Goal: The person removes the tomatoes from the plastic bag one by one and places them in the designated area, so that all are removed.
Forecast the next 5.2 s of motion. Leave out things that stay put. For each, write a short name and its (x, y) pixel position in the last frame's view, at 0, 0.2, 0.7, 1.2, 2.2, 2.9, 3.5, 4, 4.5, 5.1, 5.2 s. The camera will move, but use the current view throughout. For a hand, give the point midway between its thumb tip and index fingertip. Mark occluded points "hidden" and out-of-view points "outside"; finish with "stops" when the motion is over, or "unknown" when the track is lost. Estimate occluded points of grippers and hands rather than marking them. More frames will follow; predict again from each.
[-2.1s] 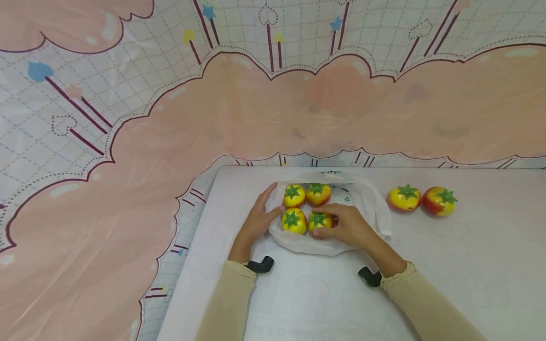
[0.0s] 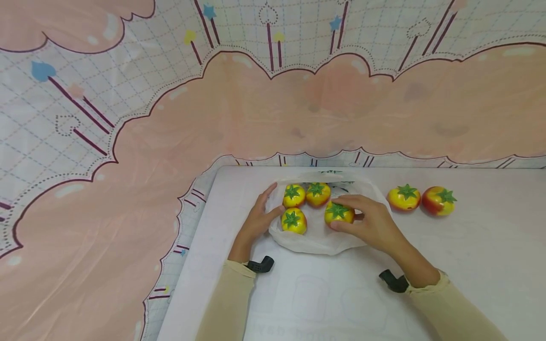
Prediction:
yellow-red tomato: (339, 215) (341, 215) (350, 210) (358, 207) (396, 204) (424, 205) (450, 197) (467, 194) (478, 192) (480, 187) (479, 187)
right hand: (326, 214) (328, 212) (336, 208) (344, 204) (385, 201) (413, 201) (439, 190) (461, 184) (476, 181) (480, 176) (480, 177)

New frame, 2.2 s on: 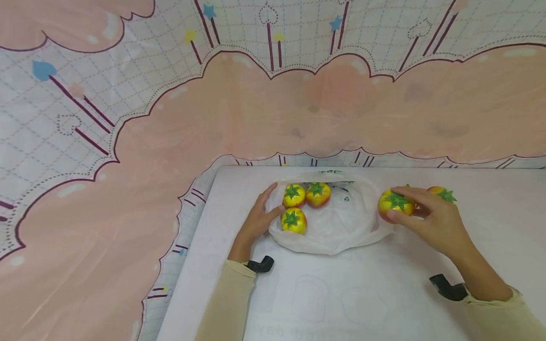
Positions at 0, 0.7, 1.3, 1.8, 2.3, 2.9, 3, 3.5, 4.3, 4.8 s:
yellow-red tomato: (396, 206) (424, 207) (450, 199) (468, 196) (479, 194) (480, 189) (480, 189) (475, 194) (471, 196) (470, 197)
right hand: (385, 203) (413, 203) (439, 192) (462, 186) (477, 183) (480, 178) (481, 179) (473, 185) (469, 186) (468, 188)

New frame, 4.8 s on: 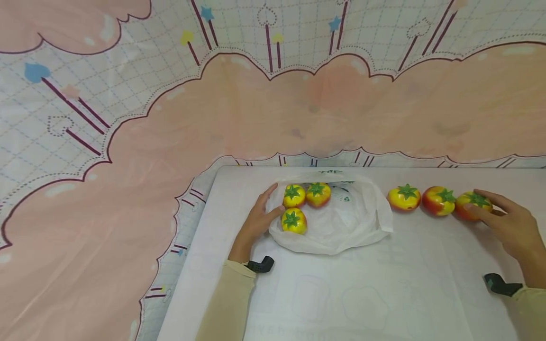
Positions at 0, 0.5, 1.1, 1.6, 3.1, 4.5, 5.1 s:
right hand: (470, 196) (466, 192) (465, 193) (468, 192) (442, 179) (378, 184) (360, 186)

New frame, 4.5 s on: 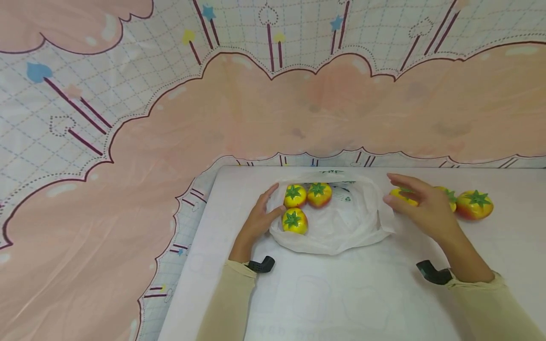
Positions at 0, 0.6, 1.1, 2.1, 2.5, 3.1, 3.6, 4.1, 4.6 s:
right hand: (380, 186) (362, 187) (345, 192) (324, 195) (320, 194) (313, 190) (310, 189) stops

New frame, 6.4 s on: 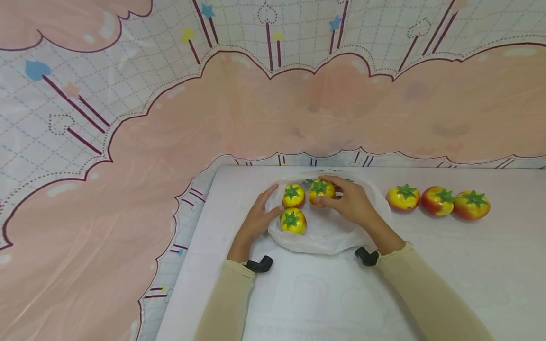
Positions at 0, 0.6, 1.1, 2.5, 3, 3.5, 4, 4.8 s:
yellow-red tomato: (322, 192) (328, 195) (342, 198) (367, 200) (379, 199) (393, 200) (404, 203) (412, 213)
right hand: (312, 188) (319, 192) (332, 195) (359, 196) (373, 194) (386, 195) (398, 199) (407, 208)

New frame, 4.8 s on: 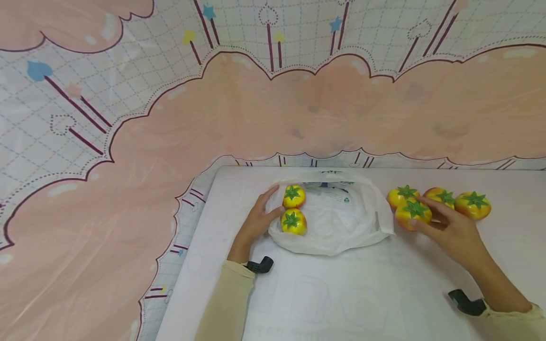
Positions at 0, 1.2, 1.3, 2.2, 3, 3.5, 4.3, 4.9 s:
yellow-red tomato: (413, 214) (414, 223) stops
right hand: (407, 209) (408, 219) (408, 220) (407, 223) (406, 221) (407, 219) (411, 212) (399, 203)

